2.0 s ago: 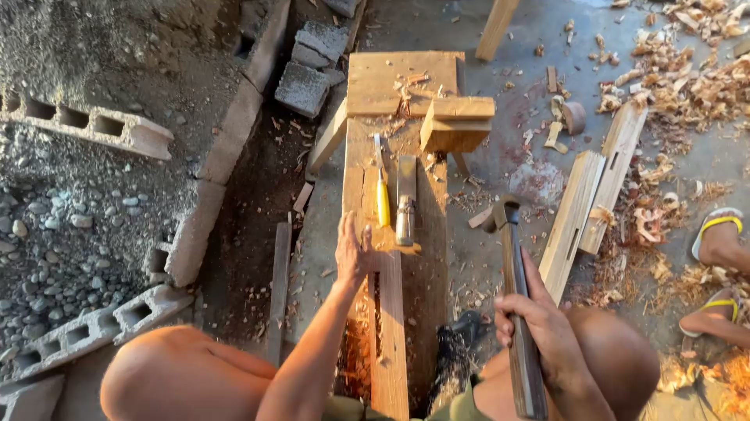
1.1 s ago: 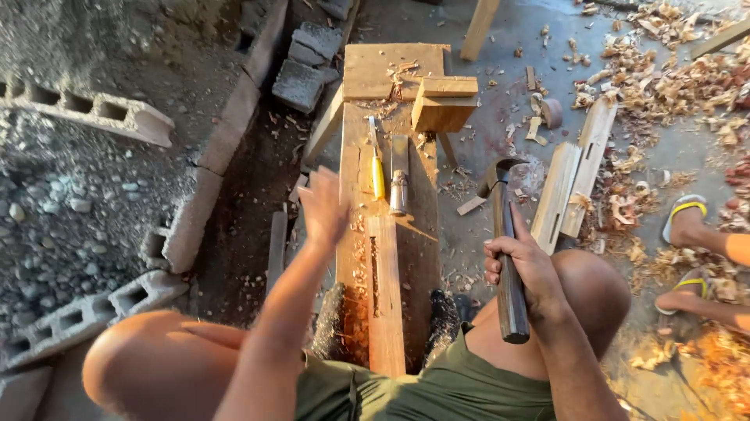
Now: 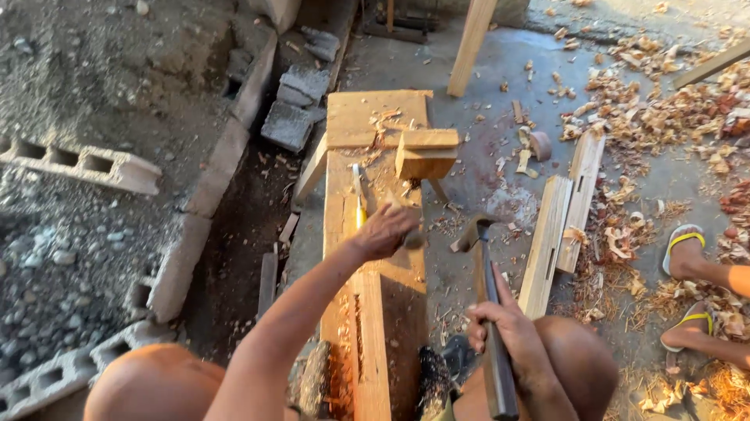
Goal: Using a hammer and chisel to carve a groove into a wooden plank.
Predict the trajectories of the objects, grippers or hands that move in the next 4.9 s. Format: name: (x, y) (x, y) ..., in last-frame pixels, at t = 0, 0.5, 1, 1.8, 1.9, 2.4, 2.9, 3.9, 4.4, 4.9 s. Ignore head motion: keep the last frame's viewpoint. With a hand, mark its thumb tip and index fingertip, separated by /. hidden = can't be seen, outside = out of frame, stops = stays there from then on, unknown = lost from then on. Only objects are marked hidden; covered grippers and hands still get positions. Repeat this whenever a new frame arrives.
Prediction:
claw hammer with dark handle: (489, 306) (495, 312) (509, 317) (511, 314) (512, 314) (512, 317) (513, 318) (480, 328) (370, 326) (369, 320)
wide chisel with round metal-capped handle: (404, 225) (355, 300) (349, 301) (352, 301) (354, 305) (353, 300) (352, 303) (349, 299) (338, 301) (340, 297)
left hand: (402, 243)/(416, 229) (392, 295)/(384, 263) (382, 292)/(378, 273) (386, 295)/(380, 273) (388, 299)/(382, 276) (387, 295)/(381, 275) (387, 296)/(381, 276) (379, 294)/(374, 276) (369, 291)/(365, 277) (368, 289)/(365, 273)
right hand: (476, 310)/(489, 263) (480, 316)/(492, 264) (492, 320)/(508, 271) (496, 319)/(515, 270) (497, 319)/(514, 269) (496, 321)/(512, 270) (496, 322)/(508, 270) (460, 344)/(488, 279) (392, 371)/(375, 320) (392, 373)/(378, 326)

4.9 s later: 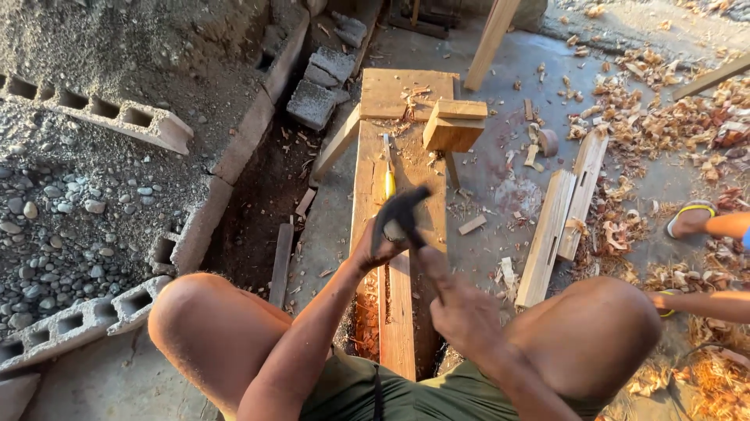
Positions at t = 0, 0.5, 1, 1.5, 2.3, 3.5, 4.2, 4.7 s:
claw hammer with dark handle: (422, 251) (418, 256) (484, 311) (482, 314) (492, 295) (430, 305) (483, 326) (479, 328)
wide chisel with round metal-capped handle: (394, 234) (390, 229) (386, 223) (408, 243) (403, 248) hidden (408, 249) (404, 248)
left hand: (410, 238)/(407, 226) (407, 235)/(398, 199) (414, 224)/(401, 214) (434, 252)/(417, 240) (418, 255)/(412, 243) (416, 299)/(416, 282) (430, 258)/(419, 248) (427, 257)/(416, 248)
right hand: (437, 301)/(433, 252) (437, 301)/(423, 252) (476, 340)/(492, 286) (476, 344)/(489, 289) (481, 335)/(507, 273) (444, 346)/(436, 286) (477, 357)/(488, 302) (476, 360)/(487, 302)

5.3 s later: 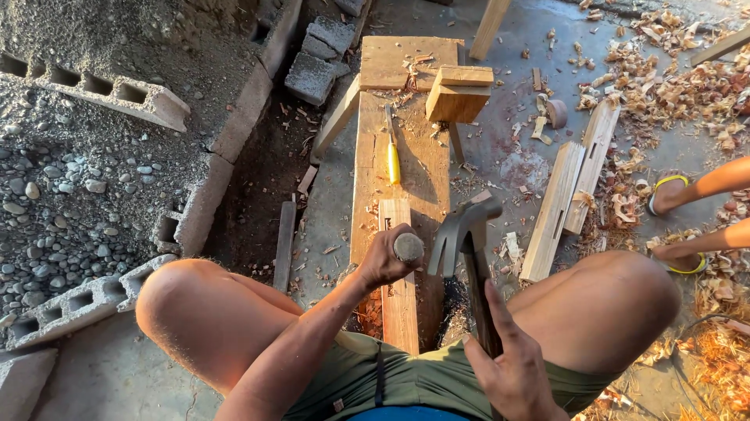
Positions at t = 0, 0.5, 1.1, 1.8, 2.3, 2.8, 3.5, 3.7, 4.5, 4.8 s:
claw hammer with dark handle: (479, 292) (440, 283) (440, 288) (475, 304) (472, 309) (468, 309) (435, 285) (430, 286) (425, 304) (442, 300)
wide chisel with round metal-capped handle: (404, 249) hidden hidden (400, 233) (412, 253) (408, 255) hidden hidden hidden (397, 235)
left hand: (421, 258)/(414, 244) (419, 266)/(417, 233) (415, 260)/(414, 227) (423, 241)/(410, 231) (434, 266)/(424, 250) (428, 264)/(418, 250) (416, 271)/(419, 250) (412, 279)/(409, 267) (410, 282)/(409, 264) (411, 238)/(409, 229)
right hand: (469, 341)/(495, 280) (454, 342)/(456, 285) (450, 346)/(459, 298) (472, 347)/(488, 289) (470, 355)/(482, 292) (469, 356)/(478, 291) (451, 345)/(449, 294) (453, 344)/(444, 288) (450, 357)/(435, 307) (458, 359)/(456, 300)

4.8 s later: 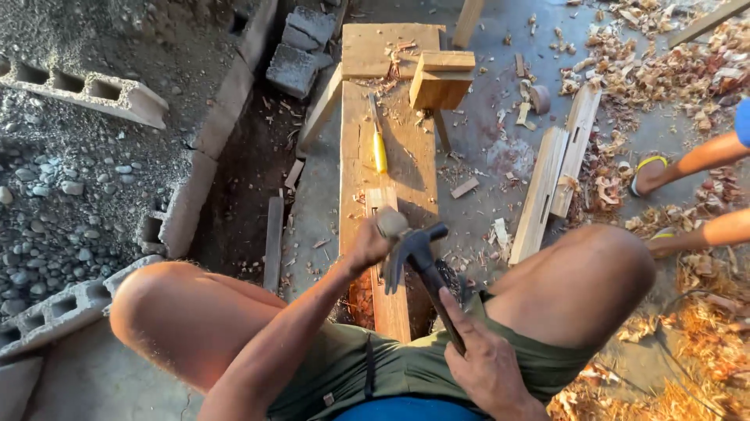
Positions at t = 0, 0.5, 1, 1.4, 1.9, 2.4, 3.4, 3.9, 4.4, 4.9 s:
claw hammer with dark handle: (435, 289) (445, 290) (446, 289) (452, 286) (455, 315) (439, 318) (481, 279) stops
wide chisel with round metal-capped handle: (388, 227) (396, 247) (394, 254) (388, 260) (384, 269) (390, 291) (352, 202) (347, 206) (346, 202) (354, 203)
left hand: (403, 229)/(400, 220) (418, 254)/(411, 245) (412, 265)/(407, 250) (407, 273)/(402, 254) (400, 277)/(398, 261) (399, 284)/(401, 273) (379, 200)/(365, 186) (368, 205)/(363, 200) (368, 201)/(362, 196) (374, 202)/(368, 198)
right hand: (452, 346)/(448, 288) (457, 352)/(457, 289) (459, 351)/(459, 287) (462, 338)/(464, 292) (465, 365)/(486, 340) (457, 378)/(452, 316) (466, 298)/(483, 247) stops

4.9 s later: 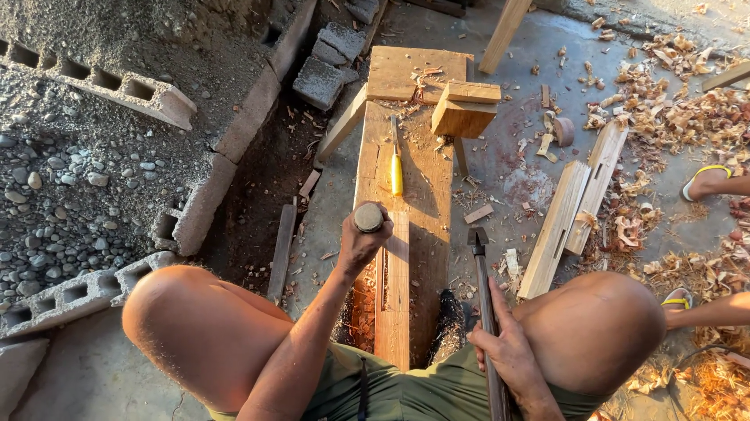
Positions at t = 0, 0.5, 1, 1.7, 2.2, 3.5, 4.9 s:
claw hammer with dark handle: (486, 313) (481, 314) (478, 315) (414, 250) (462, 235) (456, 306) (452, 310)
wide chisel with round metal-capped handle: (369, 220) (377, 223) (376, 222) (383, 231) (382, 226) (378, 229) (383, 252)
left hand: (389, 221)/(383, 216) (399, 227)/(392, 222) (397, 225)/(390, 220) (400, 231)/(391, 208) (401, 238)/(397, 224) (397, 232)/(387, 231) (389, 254)/(392, 233)
right hand: (470, 334)/(491, 282) (467, 337)/(485, 279) (465, 337)/(480, 281) (434, 306)/(425, 251) (456, 300)/(481, 236) (449, 323)/(457, 265) (451, 337)/(455, 278)

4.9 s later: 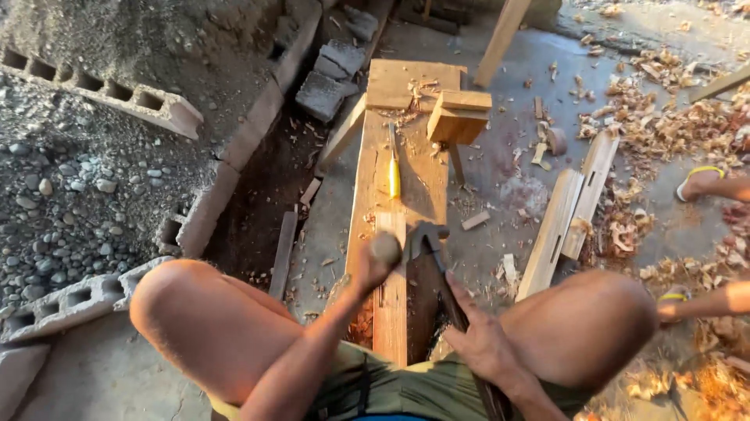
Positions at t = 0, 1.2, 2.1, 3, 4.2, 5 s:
claw hammer with dark handle: (451, 304) (420, 275) (417, 291) (441, 295) (425, 302) (453, 309)
wide chisel with round metal-capped handle: (384, 250) hidden (389, 304) (383, 262) hidden (383, 246)
left hand: (390, 252)/(393, 232) (401, 258)/(398, 236) (404, 281)/(395, 256) (406, 271)/(399, 261) (406, 276)/(407, 266) (400, 250)/(393, 248)
right hand: (451, 331)/(454, 273) (445, 336)/(441, 281) (444, 347)/(431, 290) (460, 361)/(454, 294) (454, 367)/(455, 324) (463, 370)/(465, 304)

